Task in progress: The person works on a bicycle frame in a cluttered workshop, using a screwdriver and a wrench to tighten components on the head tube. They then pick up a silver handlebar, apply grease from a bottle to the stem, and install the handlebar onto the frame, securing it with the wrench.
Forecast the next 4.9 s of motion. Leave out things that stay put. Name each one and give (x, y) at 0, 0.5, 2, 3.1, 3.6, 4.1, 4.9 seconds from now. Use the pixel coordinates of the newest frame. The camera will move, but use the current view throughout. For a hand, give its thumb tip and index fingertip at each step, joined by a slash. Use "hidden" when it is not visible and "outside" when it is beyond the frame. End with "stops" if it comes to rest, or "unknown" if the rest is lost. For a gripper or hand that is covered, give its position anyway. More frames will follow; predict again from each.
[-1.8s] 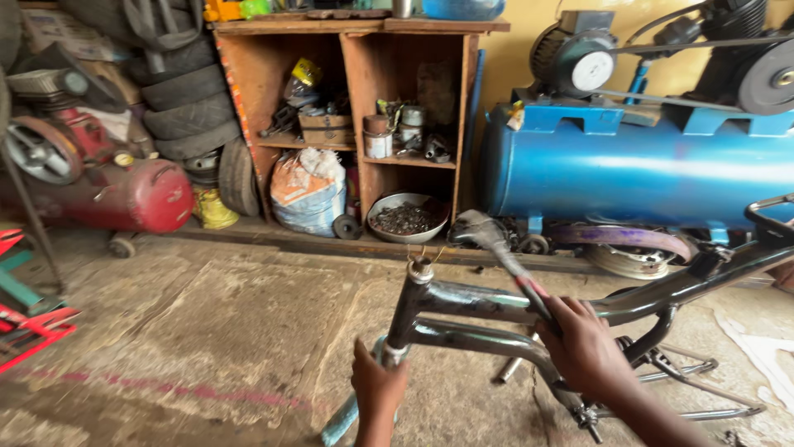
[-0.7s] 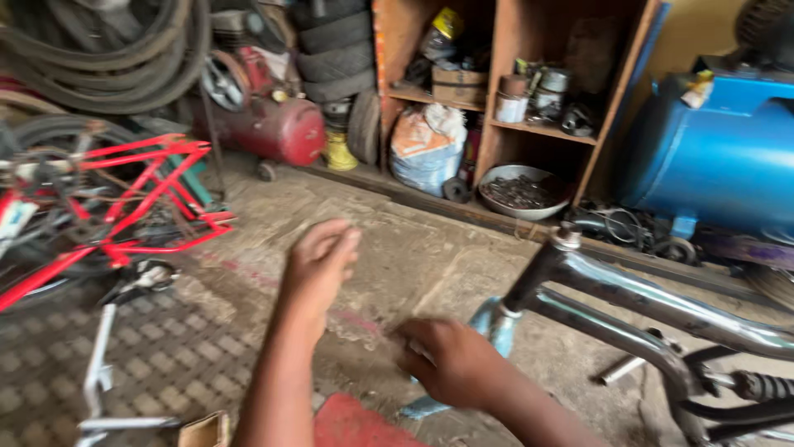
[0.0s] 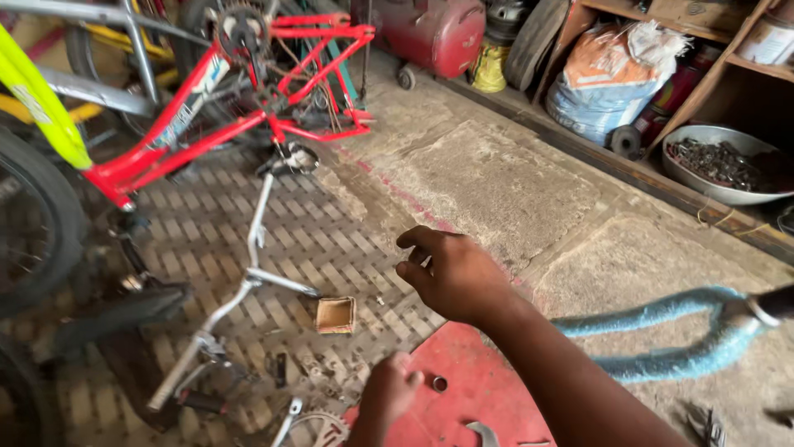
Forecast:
round metal lock nut: (439, 384) hidden (527, 165) (403, 231) hidden hidden hidden
black metal bracket: (280, 369) (280, 369) hidden (323, 252) outside outside outside
left hand: (419, 375)/(408, 361) (442, 369)/(439, 373) (486, 201)/(493, 211) (311, 256)/(302, 244) (750, 168)/(726, 124) outside outside
right hand: (406, 270)/(408, 246) (424, 246)/(427, 224) (527, 192)/(524, 134) (402, 240)/(392, 226) (781, 131)/(762, 142) outside outside

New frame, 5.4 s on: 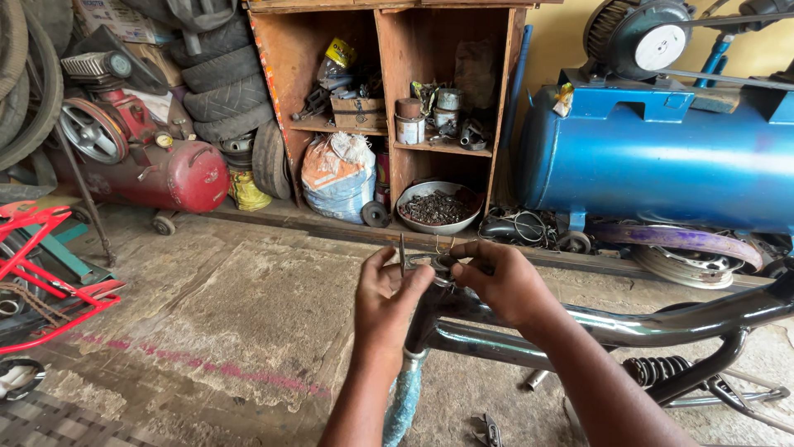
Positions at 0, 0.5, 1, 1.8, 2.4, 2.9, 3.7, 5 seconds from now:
round metal lock nut: hidden hidden hidden hidden (482, 251) (453, 256) stops
left hand: (426, 269)/(398, 252) (418, 250)/(425, 257) (419, 246)/(426, 252) (420, 250)/(428, 250) (426, 255)/(429, 260) stops
right hand: (456, 271)/(453, 255) (451, 276)/(448, 259) (456, 273)/(450, 260) (455, 274)/(452, 261) (474, 264)/(480, 239) (457, 276)/(439, 238) (447, 275)/(448, 251) (466, 255)/(460, 235)

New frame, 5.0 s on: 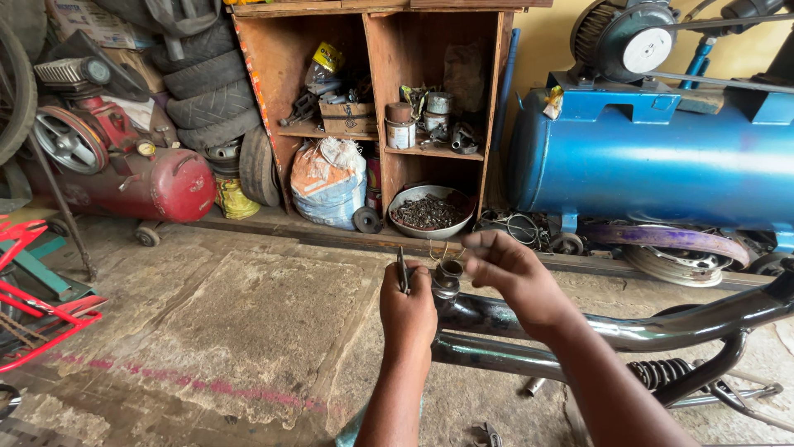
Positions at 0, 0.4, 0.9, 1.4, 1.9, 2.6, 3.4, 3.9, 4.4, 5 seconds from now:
right hand: (468, 264)/(460, 243) (444, 283)/(442, 249) (464, 271)/(454, 249) (458, 287)/(457, 266) (455, 286)/(446, 248) (466, 281)/(457, 240) (454, 286)/(450, 250) (449, 289)/(445, 253) (450, 290)/(451, 241) (450, 290)/(449, 243)

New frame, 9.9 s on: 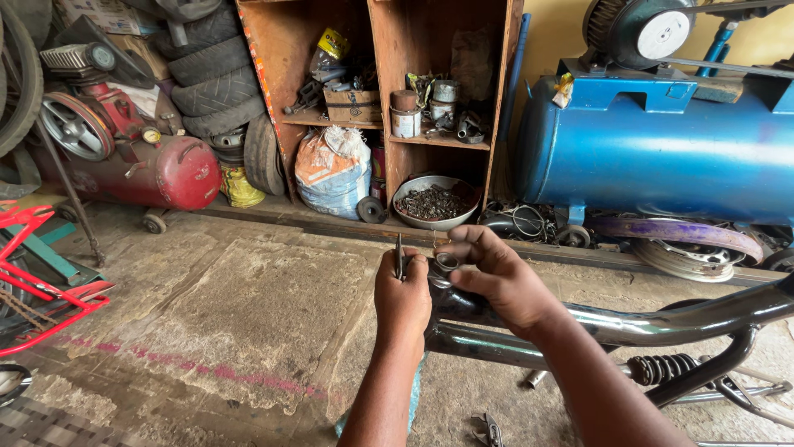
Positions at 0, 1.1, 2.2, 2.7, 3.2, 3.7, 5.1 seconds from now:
round metal lock nut: (445, 262) (447, 264) (447, 264) (440, 261) (440, 269) (440, 269) (432, 284)
left hand: (419, 258)/(421, 258) (421, 256)/(421, 258) (418, 259)/(421, 259) (418, 254)/(420, 256) (424, 256)/(366, 227) outside outside
right hand: (450, 277)/(447, 236) (445, 279)/(447, 235) (441, 277)/(453, 244) (441, 271)/(456, 244) (499, 236)/(496, 235) (743, 315)/(714, 330) (436, 276)/(445, 260)

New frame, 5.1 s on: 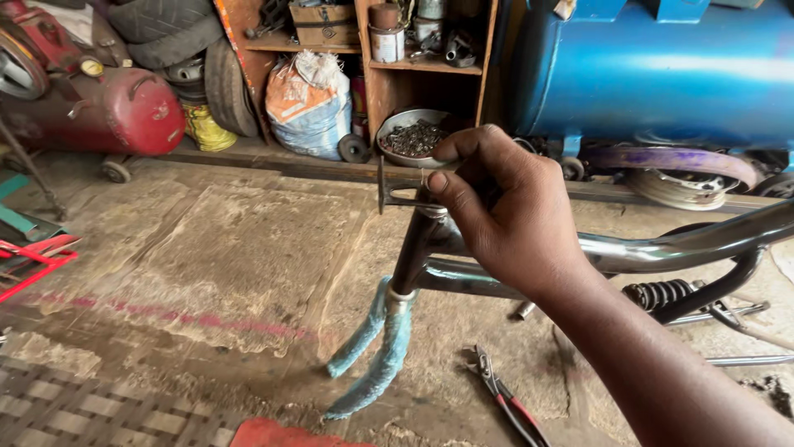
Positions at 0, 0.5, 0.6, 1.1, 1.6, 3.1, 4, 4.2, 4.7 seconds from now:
black bicycle frame with blue-wrapped fork: (589, 252) (589, 252) (589, 252) (589, 252) (589, 252) (612, 245) (622, 244) (625, 240) (619, 218)
round metal lock nut: (431, 195) (446, 168) (446, 168) hidden hidden (443, 190) (439, 186) (441, 189) hidden
black metal bracket: (388, 190) (388, 190) (388, 190) hidden hidden (407, 180) (407, 187) (412, 186) hidden
large double-ended silver wrench: hidden hidden hidden (516, 191) (571, 116) (509, 161) (558, 157) (528, 148) (504, 151)
right hand: (438, 179)/(448, 159) (499, 191)/(503, 162) (517, 193)/(520, 166) (657, 191)/(646, 182) (672, 112)/(606, 108) (553, 129)/(539, 135) (620, 128)/(613, 126) (577, 110)/(562, 115) (536, 116)/(527, 123)

